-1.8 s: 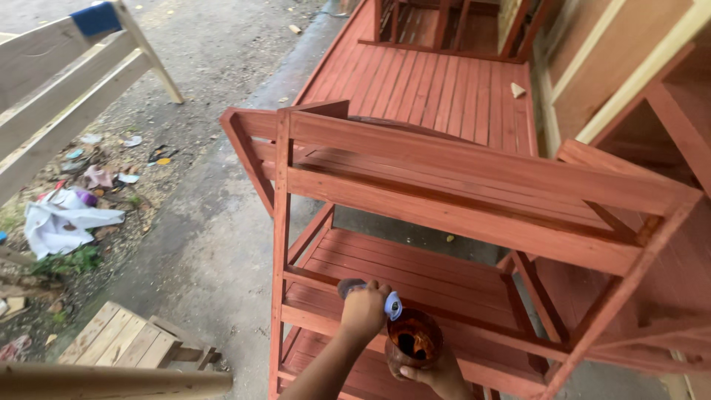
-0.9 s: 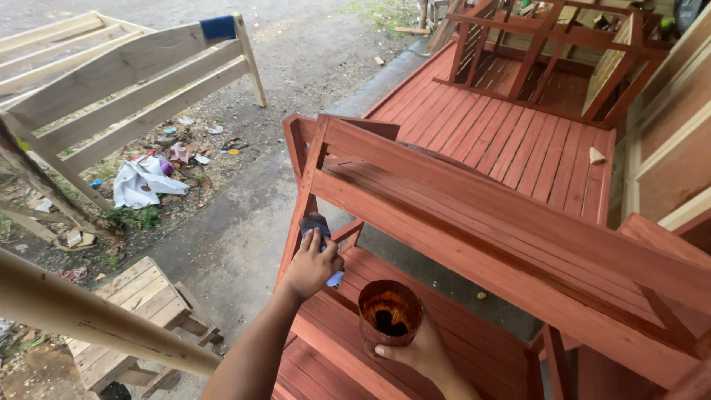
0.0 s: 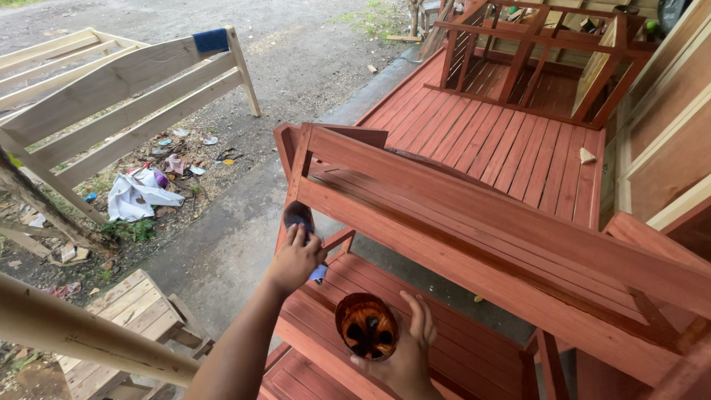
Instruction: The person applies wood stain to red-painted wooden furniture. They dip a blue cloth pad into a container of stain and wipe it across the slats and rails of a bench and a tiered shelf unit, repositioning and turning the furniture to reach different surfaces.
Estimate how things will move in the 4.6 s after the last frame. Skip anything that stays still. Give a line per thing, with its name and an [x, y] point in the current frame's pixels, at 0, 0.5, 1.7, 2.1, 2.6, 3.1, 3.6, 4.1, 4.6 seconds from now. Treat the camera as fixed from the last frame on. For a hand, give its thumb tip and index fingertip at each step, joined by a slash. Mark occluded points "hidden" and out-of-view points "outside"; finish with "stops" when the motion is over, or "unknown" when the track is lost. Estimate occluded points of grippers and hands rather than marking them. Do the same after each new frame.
blue cloth staining pad: [304, 237] [310, 279] [481, 366] [435, 382] outside outside [269, 351] [297, 313] [312, 303]
cut plastic bottle of stain: [367, 328] [388, 347] outside outside outside outside outside [344, 399] outside
left hand: [316, 256]/[320, 246] [315, 278]/[320, 273] [495, 376]/[488, 360] [436, 383]/[430, 358] outside outside [275, 375]/[279, 360] [310, 330]/[313, 324] [300, 308]/[312, 291]
right hand: [350, 354]/[383, 312] [368, 372]/[395, 342] outside outside outside outside outside/[359, 389] outside/[358, 379] outside/[363, 393]

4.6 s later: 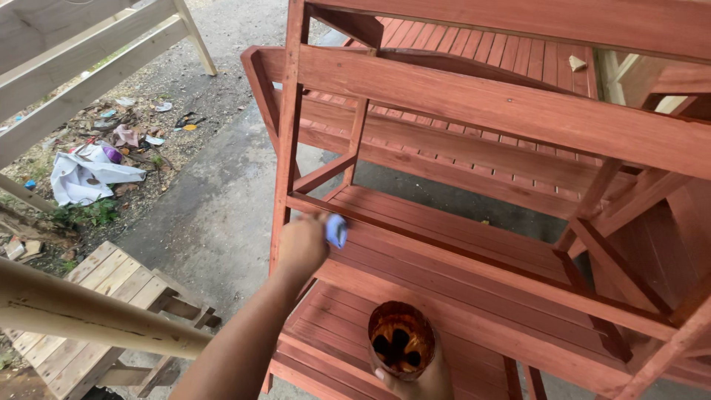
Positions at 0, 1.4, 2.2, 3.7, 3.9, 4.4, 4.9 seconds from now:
blue cloth staining pad: [328, 229] [468, 296] [326, 237] [605, 355] [685, 396] [526, 309] [521, 303]
cut plastic bottle of stain: [401, 340] outside [423, 370] outside outside outside outside
left hand: [315, 236]/[326, 216] [457, 299]/[468, 283] [336, 248]/[337, 239] [603, 357]/[612, 345] outside/[687, 387] [529, 323]/[525, 315] [521, 308]/[528, 301]
right hand: [378, 362]/[408, 313] outside/[489, 368] [397, 380]/[421, 329] outside outside outside outside

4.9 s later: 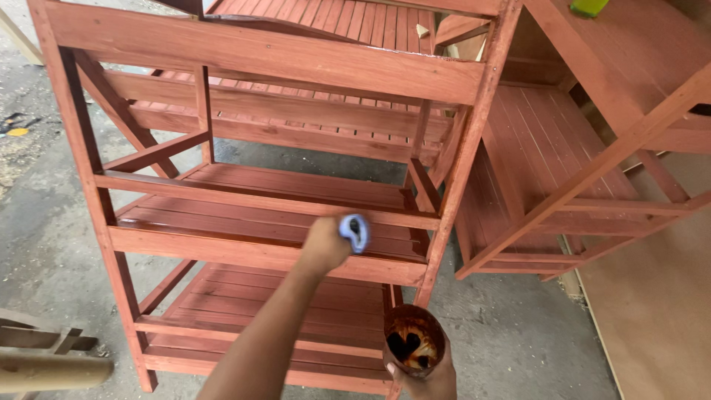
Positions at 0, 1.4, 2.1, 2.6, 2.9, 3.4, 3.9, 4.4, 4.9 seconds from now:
blue cloth staining pad: [352, 232] [148, 210] [342, 241] [413, 252] [360, 253] [385, 248] [391, 256] [400, 242] [397, 230]
cut plastic bottle of stain: [414, 341] [314, 316] [388, 335] [428, 345] [435, 342] [446, 332] [442, 327] [445, 332] [435, 337]
left hand: [352, 237]/[358, 230] [161, 213]/[156, 207] [339, 241]/[342, 238] [425, 257]/[427, 249] [369, 251]/[359, 246] [387, 241]/[387, 243] [393, 245]/[394, 249] [407, 234]/[401, 229] [403, 228]/[396, 222]
right hand: [392, 354]/[426, 321] [289, 335]/[337, 294] [365, 350]/[408, 318] [406, 365]/[451, 331] [412, 357]/[455, 326] [423, 348]/[467, 319] [419, 345]/[462, 314] [421, 349]/[464, 319] [412, 352]/[451, 320]

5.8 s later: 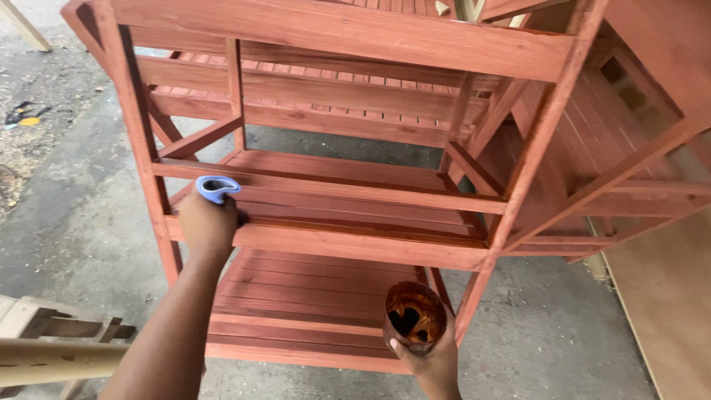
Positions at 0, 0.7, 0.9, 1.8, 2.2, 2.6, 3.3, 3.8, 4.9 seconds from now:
blue cloth staining pad: [220, 193] [235, 205] [291, 258] [388, 310] [394, 316] [424, 293] [413, 324] [425, 304] [352, 300]
cut plastic bottle of stain: [416, 317] [382, 327] [381, 327] [411, 347] [458, 354] [502, 382] [486, 381] [488, 384] [443, 380]
left hand: [228, 199]/[222, 193] [242, 206]/[240, 200] [301, 266]/[296, 257] [400, 323]/[397, 307] [389, 312]/[389, 311] [420, 287]/[420, 285] [412, 319]/[408, 320] [437, 306]/[431, 301] [354, 301]/[358, 303]
right hand: [394, 336]/[433, 299] [360, 344]/[402, 307] [361, 346]/[401, 309] [384, 356]/[428, 322] [436, 366]/[479, 347] [478, 397]/[521, 373] [467, 398]/[506, 371] outside/[507, 375] [427, 397]/[463, 367]

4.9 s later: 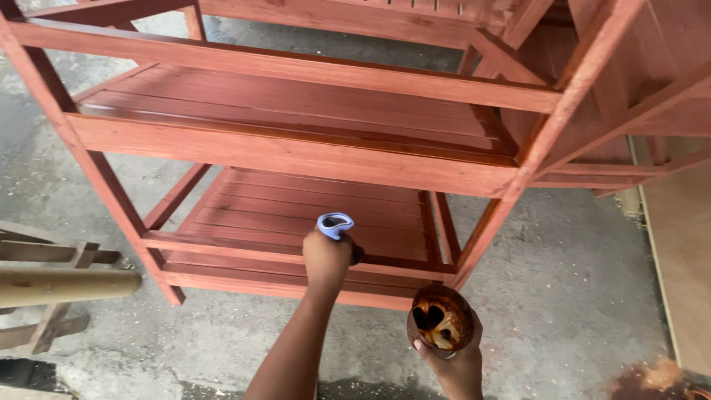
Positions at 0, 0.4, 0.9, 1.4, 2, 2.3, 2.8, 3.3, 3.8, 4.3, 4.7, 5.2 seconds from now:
blue cloth staining pad: [338, 231] [234, 228] [242, 261] [391, 271] [272, 257] [199, 248] [196, 243] [183, 231] [157, 192] [173, 193] [177, 223] [162, 214]
cut plastic bottle of stain: [441, 320] [387, 310] [375, 311] [414, 326] [384, 316] [333, 310] [309, 297] [325, 298] [312, 282] [313, 295] [317, 298] [338, 305]
left hand: [341, 233]/[345, 236] [242, 228]/[238, 227] [247, 260]/[251, 244] [396, 282]/[400, 258] [279, 254]/[281, 240] [201, 248]/[201, 238] [202, 251]/[205, 243] [201, 238]/[202, 233] [184, 204]/[181, 200] [199, 206]/[195, 202] [190, 229]/[194, 220] [163, 220]/[162, 209]
right hand: [420, 336]/[464, 307] [365, 331]/[403, 297] [353, 331]/[393, 299] [391, 345]/[438, 317] [362, 336]/[404, 304] [314, 330]/[355, 289] [286, 319]/[329, 276] [305, 315]/[348, 277] [290, 302]/[338, 256] [291, 317]/[334, 271] [296, 319]/[338, 275] [318, 326]/[361, 284]

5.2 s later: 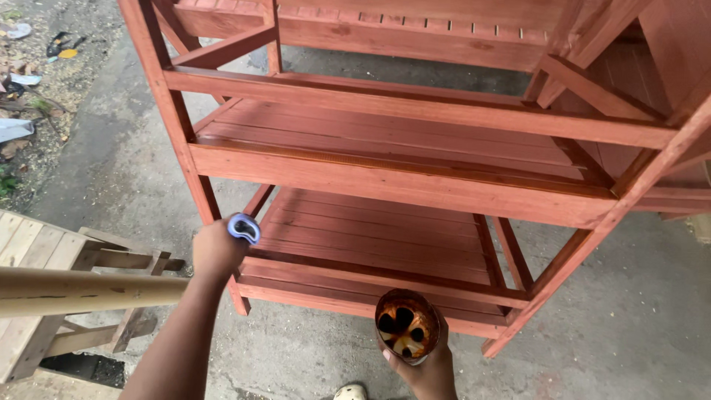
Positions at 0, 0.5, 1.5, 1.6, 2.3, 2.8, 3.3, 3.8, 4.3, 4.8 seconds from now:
blue cloth staining pad: [242, 230] [278, 250] [258, 234] [279, 243] [505, 280] [487, 280] [471, 353] [516, 396] [481, 358] [460, 333]
cut plastic bottle of stain: [407, 326] [405, 332] [404, 330] [411, 335] [506, 370] [547, 383] [514, 386] [497, 389] [493, 373] [538, 367]
left hand: [244, 236]/[242, 225] [278, 253]/[279, 244] [255, 239]/[258, 228] [282, 249]/[276, 240] [500, 286]/[500, 273] [497, 277]/[494, 273] [481, 357]/[465, 338] outside/[514, 395] [489, 364]/[485, 346] [462, 321]/[457, 314]
right hand: [389, 346]/[429, 305] [387, 354]/[425, 311] [384, 349]/[422, 309] [392, 356]/[429, 315] [487, 389]/[528, 353] outside/[568, 363] outside/[528, 360] outside/[495, 361] [479, 390]/[508, 345] [522, 381]/[556, 350]

